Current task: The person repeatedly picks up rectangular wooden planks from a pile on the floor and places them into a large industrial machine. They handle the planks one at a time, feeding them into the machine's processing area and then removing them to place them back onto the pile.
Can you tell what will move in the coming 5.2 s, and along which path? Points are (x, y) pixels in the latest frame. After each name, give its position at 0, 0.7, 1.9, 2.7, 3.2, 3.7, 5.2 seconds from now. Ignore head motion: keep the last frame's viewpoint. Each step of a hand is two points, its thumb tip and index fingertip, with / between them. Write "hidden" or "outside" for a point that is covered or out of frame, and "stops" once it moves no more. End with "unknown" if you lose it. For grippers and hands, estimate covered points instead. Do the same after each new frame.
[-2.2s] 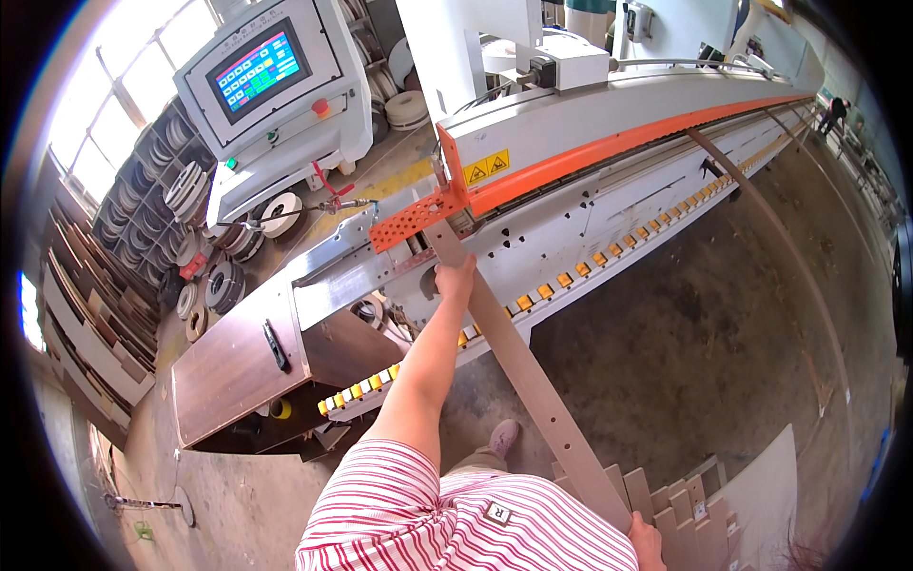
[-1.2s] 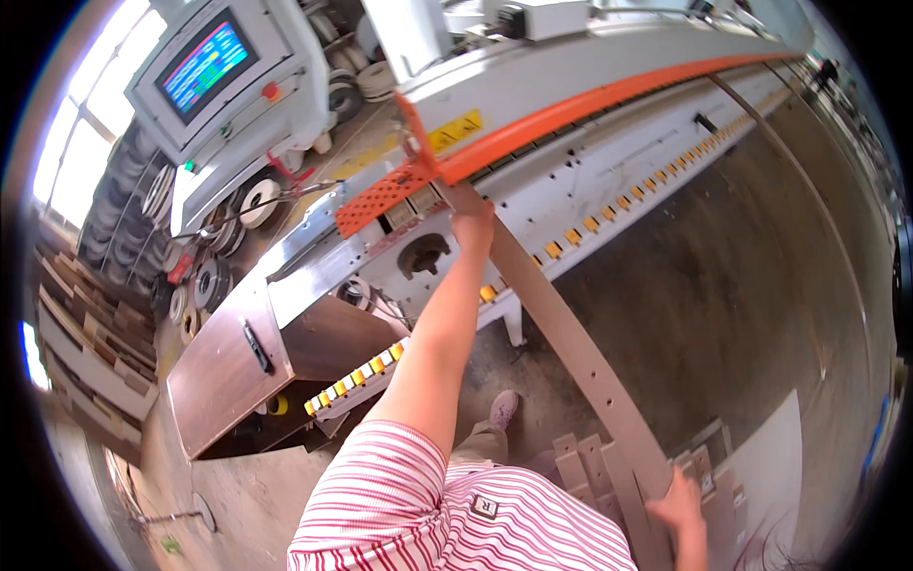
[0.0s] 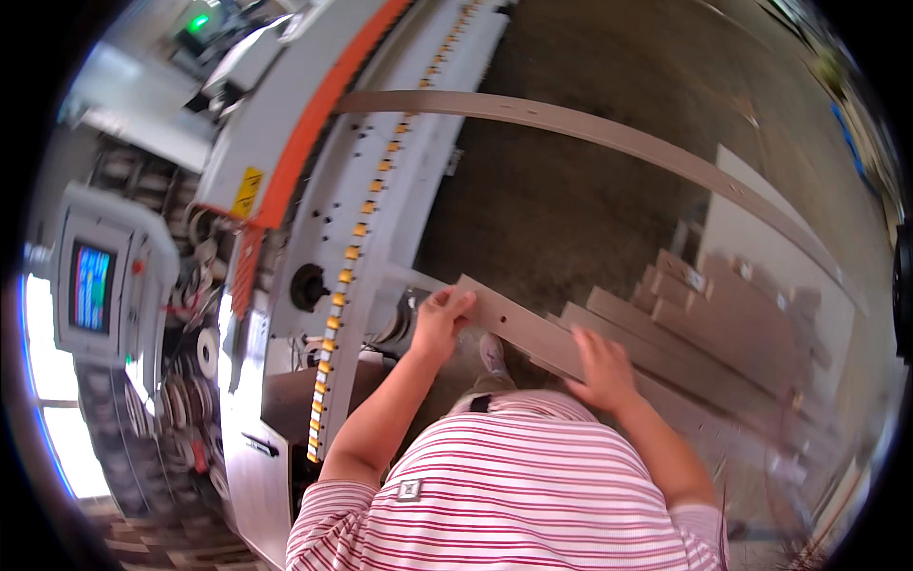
long brown plank with drilled holes: (621, 383) (378, 377) (308, 297) (394, 2) stops
long plain brown plank: hidden hidden hidden (685, 383) (684, 389) (686, 410) (379, 362)
left hand: (466, 294)/(462, 288) (311, 258)/(310, 275) (313, 240)/(311, 255) (456, 340)/(449, 326) (498, 354)/(492, 327) (424, 324)/(439, 319) (292, 278)/(294, 299)
right hand: (579, 383)/(583, 334) (605, 384)/(607, 344) (583, 355)/(585, 314) (592, 354)/(592, 324) (552, 367)/(546, 352) (445, 325)/(442, 293) (549, 341)/(574, 345)

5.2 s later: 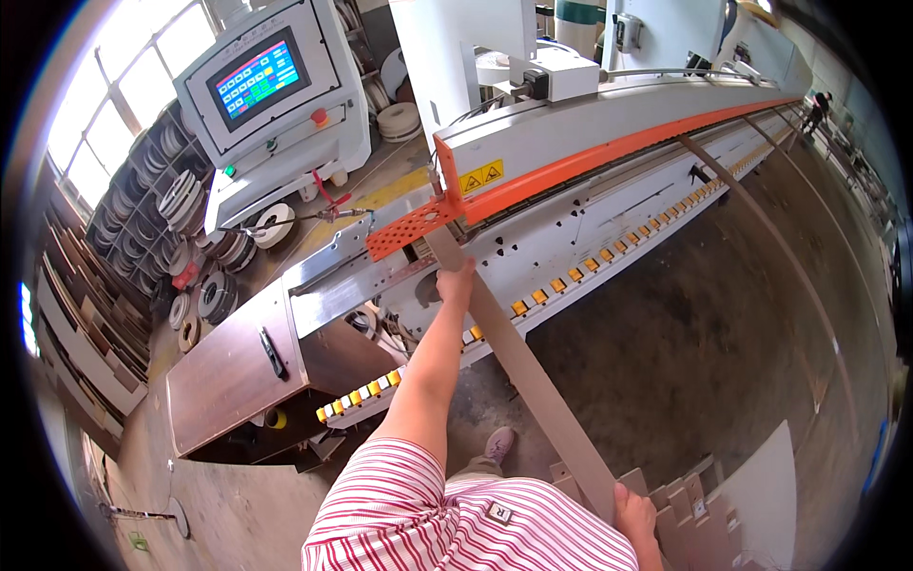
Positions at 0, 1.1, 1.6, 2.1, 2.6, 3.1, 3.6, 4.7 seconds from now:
long plain brown plank: (556, 421) (666, 424) (720, 274) stops
long plain brown plank: outside outside outside outside (545, 464) (521, 425) (513, 416) (564, 392)
left hand: (472, 259)/(451, 271) (478, 253)/(473, 247) (501, 444)/(503, 435) (542, 450)/(543, 447) (454, 310)/(455, 310) (429, 290)/(432, 298) (430, 273)/(418, 290) (477, 251)/(467, 265)
right hand: (619, 487)/(621, 501) (672, 453)/(680, 450) (604, 498)/(619, 486) (547, 500)/(571, 476) outside/(616, 562) (562, 530)/(590, 514) (543, 499)/(568, 478) (591, 472)/(617, 438)

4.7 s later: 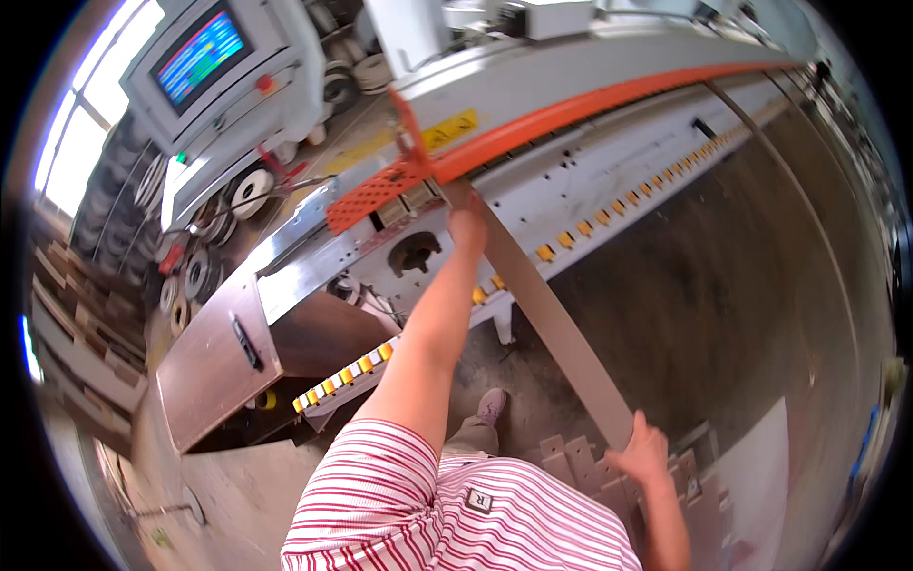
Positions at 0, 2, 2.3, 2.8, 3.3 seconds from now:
long plain brown plank: (585, 367) (752, 255) stops
shorter brown plank with white label: hidden (456, 335) (460, 331) (465, 333) (498, 296)
left hand: (478, 196)/(465, 211) (384, 246)/(388, 257) (383, 242)/(381, 260) (381, 242)/(379, 260) (423, 210)/(418, 215)
right hand: (611, 454)/(638, 416) (520, 423)/(539, 419) (516, 416)/(537, 413) (521, 411)/(540, 408) (571, 368)/(583, 353)

